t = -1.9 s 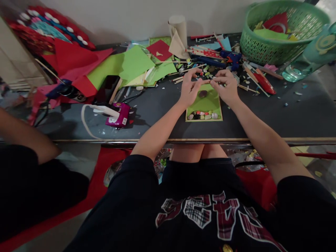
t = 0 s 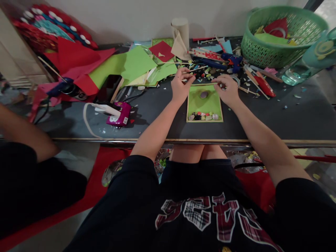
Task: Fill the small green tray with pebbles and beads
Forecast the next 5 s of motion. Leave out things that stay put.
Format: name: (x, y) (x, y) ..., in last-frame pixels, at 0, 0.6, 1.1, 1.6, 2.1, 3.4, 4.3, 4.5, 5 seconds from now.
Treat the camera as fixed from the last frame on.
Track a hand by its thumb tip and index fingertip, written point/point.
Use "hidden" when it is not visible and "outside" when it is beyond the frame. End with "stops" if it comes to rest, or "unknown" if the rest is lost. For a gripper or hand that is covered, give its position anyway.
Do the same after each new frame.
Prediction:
gray oval pebble: (204, 94) (204, 94) (204, 94) (204, 94) (204, 94) (204, 92) (207, 104) (207, 107) (209, 109)
thin white tape roll: (233, 82) hidden hidden hidden hidden (217, 78) stops
left hand: (195, 75)/(192, 73) (189, 71)/(190, 75) (187, 74)/(187, 75) (187, 75)/(182, 85) (184, 80)/(182, 83) (204, 90)/(206, 91) (209, 110)/(211, 106) (205, 113)/(212, 108) (205, 112)/(214, 108)
right hand: (211, 84)/(211, 83) (218, 81)/(218, 82) (217, 83)/(218, 84) (220, 86)/(220, 88) (221, 88)/(222, 89) (217, 84)/(216, 82) (216, 85)/(215, 83) stops

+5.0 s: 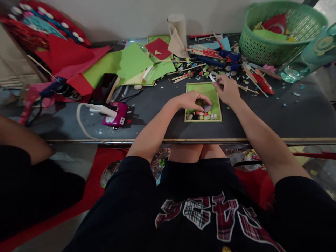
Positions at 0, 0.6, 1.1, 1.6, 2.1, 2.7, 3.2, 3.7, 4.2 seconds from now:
thin white tape roll: (214, 77) (213, 78) (211, 77) (206, 80) (209, 76) (210, 79) (214, 76) (211, 79) (210, 78)
left hand: (203, 111)/(213, 107) (204, 113)/(212, 108) (208, 91)/(207, 85) (207, 86)/(207, 81) (206, 86)/(206, 77) (207, 85)/(204, 85) (194, 77)/(191, 79) (194, 76)/(195, 84) (204, 86)/(203, 74)
right hand: (214, 84)/(213, 82) (212, 84)/(212, 83) (207, 87)/(210, 86) (205, 88)/(204, 87) (207, 86)/(206, 81) (206, 83)/(206, 84) (209, 81)/(209, 83) (207, 85)/(206, 85) (206, 86)/(205, 85)

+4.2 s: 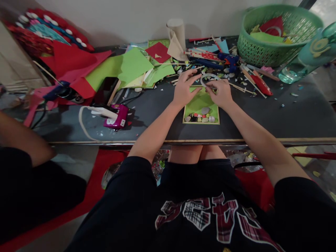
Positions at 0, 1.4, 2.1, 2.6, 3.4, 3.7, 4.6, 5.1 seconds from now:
gray oval pebble: (205, 111) (205, 111) (205, 111) (205, 111) (203, 97) (203, 85) stops
thin white tape roll: (208, 80) (209, 81) (216, 82) (218, 83) stops
left hand: (203, 88)/(202, 76) (207, 90)/(208, 88) (205, 87)/(204, 86) (199, 82)/(205, 79) (206, 101)/(210, 96) (203, 84)/(209, 80) stops
right hand: (204, 87)/(204, 87) (207, 88)/(208, 89) (206, 86)/(207, 84) (206, 85)/(207, 85) (210, 80)/(211, 82) (208, 81)/(208, 83) (205, 85)/(207, 87) (206, 86)/(206, 86)

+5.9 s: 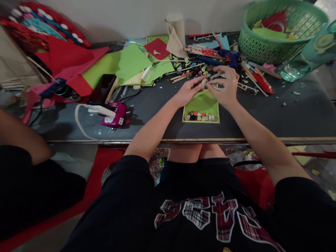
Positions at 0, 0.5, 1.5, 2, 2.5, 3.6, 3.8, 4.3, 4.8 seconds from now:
left hand: (203, 85)/(209, 77) (204, 86)/(209, 77) (200, 77)/(205, 74) (197, 77)/(204, 77) (201, 79)/(206, 84) stops
right hand: (205, 83)/(207, 85) (204, 84)/(208, 84) (204, 86)/(200, 77) (202, 88)/(200, 81) (202, 88)/(203, 84) (203, 92)/(203, 85) stops

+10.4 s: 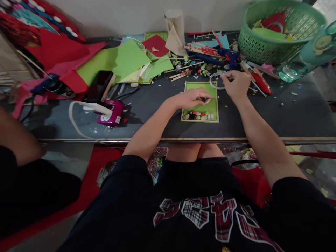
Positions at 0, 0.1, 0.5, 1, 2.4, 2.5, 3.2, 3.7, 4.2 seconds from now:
gray oval pebble: (205, 100) (204, 103) (205, 107) (203, 108) (204, 109) (205, 109) (207, 110) stops
thin white tape roll: (217, 80) (217, 81) (217, 81) (216, 81) (217, 81) (217, 82) (217, 81) (217, 80) (212, 75)
left hand: (205, 105)/(214, 100) (202, 106)/(211, 102) (203, 108)/(212, 107) (203, 112)/(210, 109) (203, 107)/(207, 102) (202, 111)/(207, 107) (204, 113)/(209, 108) (208, 110)/(211, 109) (199, 93)/(208, 91)
right hand: (221, 72)/(223, 78) (221, 73)/(221, 80) (221, 73)/(219, 77) (222, 72)/(225, 81) (213, 88)/(214, 87) (213, 88)/(213, 87) (214, 88)/(213, 87) (214, 87)/(211, 86) (210, 82)/(210, 80)

